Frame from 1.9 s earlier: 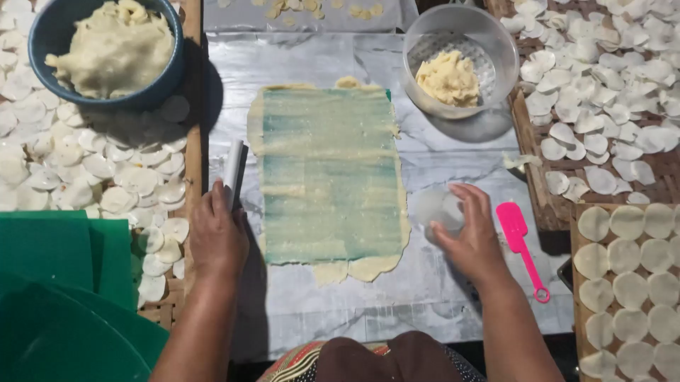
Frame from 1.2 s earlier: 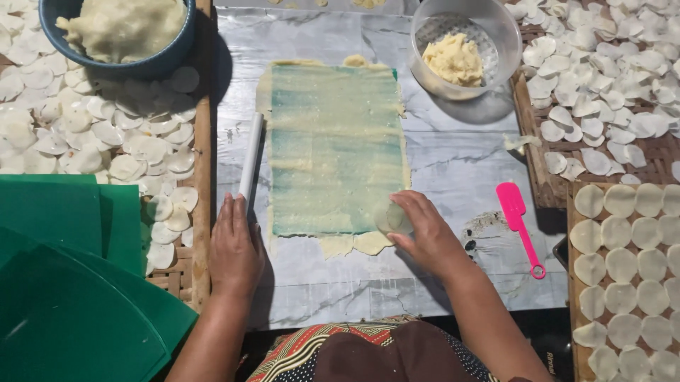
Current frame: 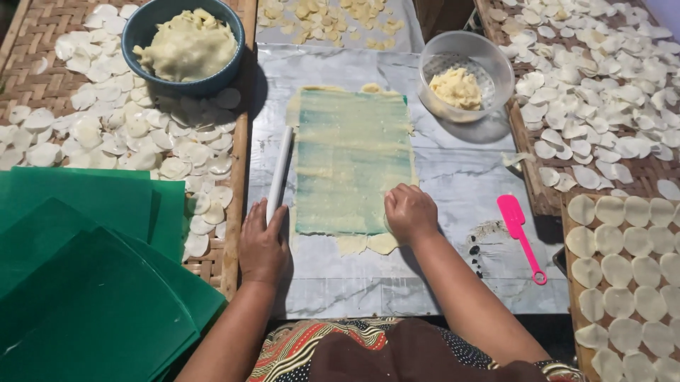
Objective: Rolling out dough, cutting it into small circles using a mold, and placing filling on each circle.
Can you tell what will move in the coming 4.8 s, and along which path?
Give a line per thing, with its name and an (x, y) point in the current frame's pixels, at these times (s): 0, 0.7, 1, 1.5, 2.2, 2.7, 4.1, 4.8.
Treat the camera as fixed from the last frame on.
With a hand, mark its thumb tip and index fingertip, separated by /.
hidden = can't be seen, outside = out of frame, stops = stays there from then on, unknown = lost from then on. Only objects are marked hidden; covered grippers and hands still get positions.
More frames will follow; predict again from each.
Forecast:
clear plastic cup mold: (399, 215) (398, 216) (396, 218) (375, 215) (365, 220) (367, 218) (340, 225) (332, 220)
left hand: (280, 230)/(286, 206) (272, 229)/(268, 201) (269, 225)/(258, 201) (269, 226)/(258, 203) (270, 225)/(261, 203) stops
right hand: (387, 196)/(392, 204) (388, 217)/(399, 191) (391, 232)/(400, 194) (381, 234)/(373, 192) (366, 242)/(362, 194) (346, 197)/(356, 203) (340, 241)/(335, 204) (328, 234)/(326, 199)

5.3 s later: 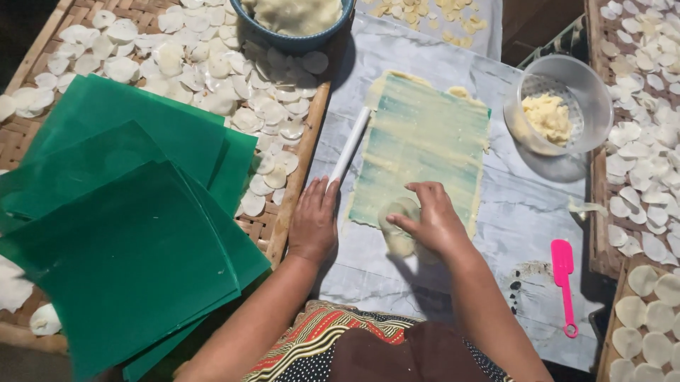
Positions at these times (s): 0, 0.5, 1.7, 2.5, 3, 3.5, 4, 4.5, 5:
clear plastic cup mold: (401, 219) (401, 223) (397, 217) (393, 214) (387, 210) (366, 208) stops
right hand: (391, 221)/(407, 188) (399, 232)/(407, 196) (390, 190)/(394, 202) (388, 189)/(392, 200) (383, 225)/(387, 184) (368, 226)/(365, 187) (342, 194)/(354, 184) (349, 190)/(356, 192) (352, 213)/(363, 183)

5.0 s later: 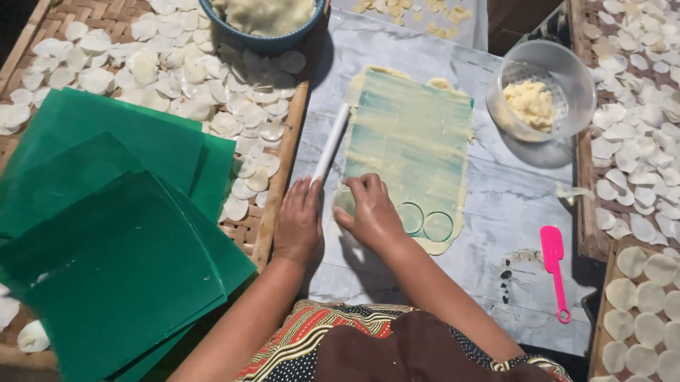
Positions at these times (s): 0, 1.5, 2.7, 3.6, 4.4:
clear plastic cup mold: (350, 205) (455, 199) (451, 198) (424, 193) (425, 192)
right hand: (337, 213)/(347, 182) (439, 208)/(459, 171) (443, 203)/(458, 175) (433, 176)/(427, 172) (430, 173)/(430, 168)

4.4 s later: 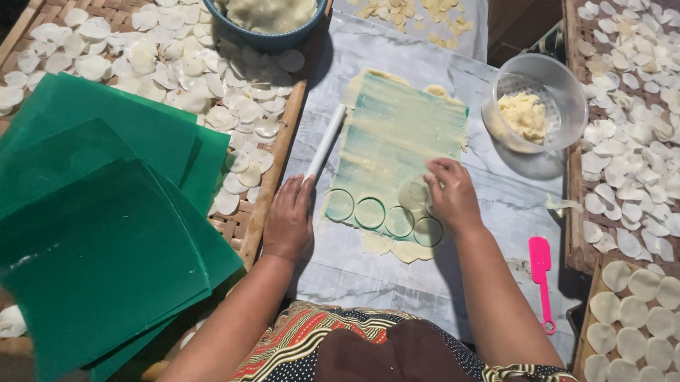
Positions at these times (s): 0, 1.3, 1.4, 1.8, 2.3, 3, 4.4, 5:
clear plastic cup mold: (419, 193) (413, 192) (412, 194) (414, 185) (388, 185) (387, 184) (356, 173) (355, 178)
right hand: (425, 175)/(426, 170) (410, 171)/(414, 176) (408, 171)/(413, 176) (405, 194)/(414, 166) (381, 194)/(388, 164) (379, 168)/(385, 172) (349, 184)/(353, 158) (344, 169)/(356, 170)

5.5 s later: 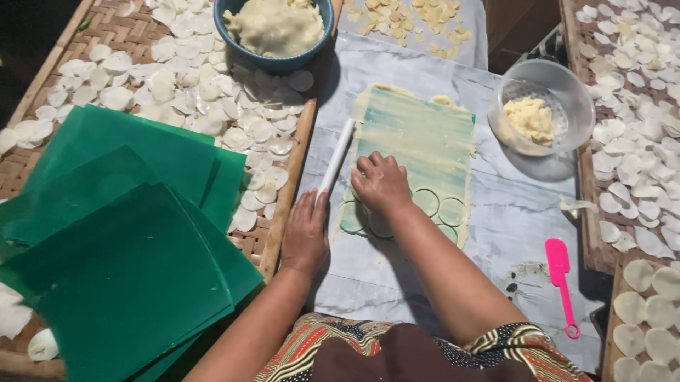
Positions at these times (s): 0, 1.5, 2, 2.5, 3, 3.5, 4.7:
clear plastic cup mold: (369, 188) (469, 180) (463, 181) (465, 180) (458, 183) (445, 169) (428, 176)
right hand: (354, 174)/(364, 174) (457, 190)/(470, 162) (453, 193)/(468, 165) (463, 163)/(463, 163) (452, 162)/(459, 162) (435, 174)/(445, 155) (422, 168)/(430, 169)

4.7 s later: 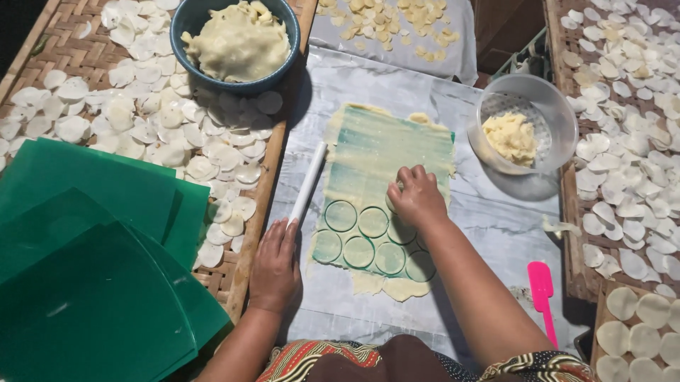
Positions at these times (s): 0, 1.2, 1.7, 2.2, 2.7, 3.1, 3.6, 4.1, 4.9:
clear plastic cup mold: (401, 196) (375, 188) (372, 190) (376, 189) (373, 188) (370, 184) (340, 180) (337, 177) (343, 180)
right hand: (393, 189)/(403, 189) (361, 183)/(381, 172) (359, 178)/(376, 177) (362, 169)/(369, 171) (352, 169)/(368, 172) (362, 194)/(372, 168) (336, 188)/(338, 163) (320, 185)/(331, 164) (326, 166)/(336, 165)

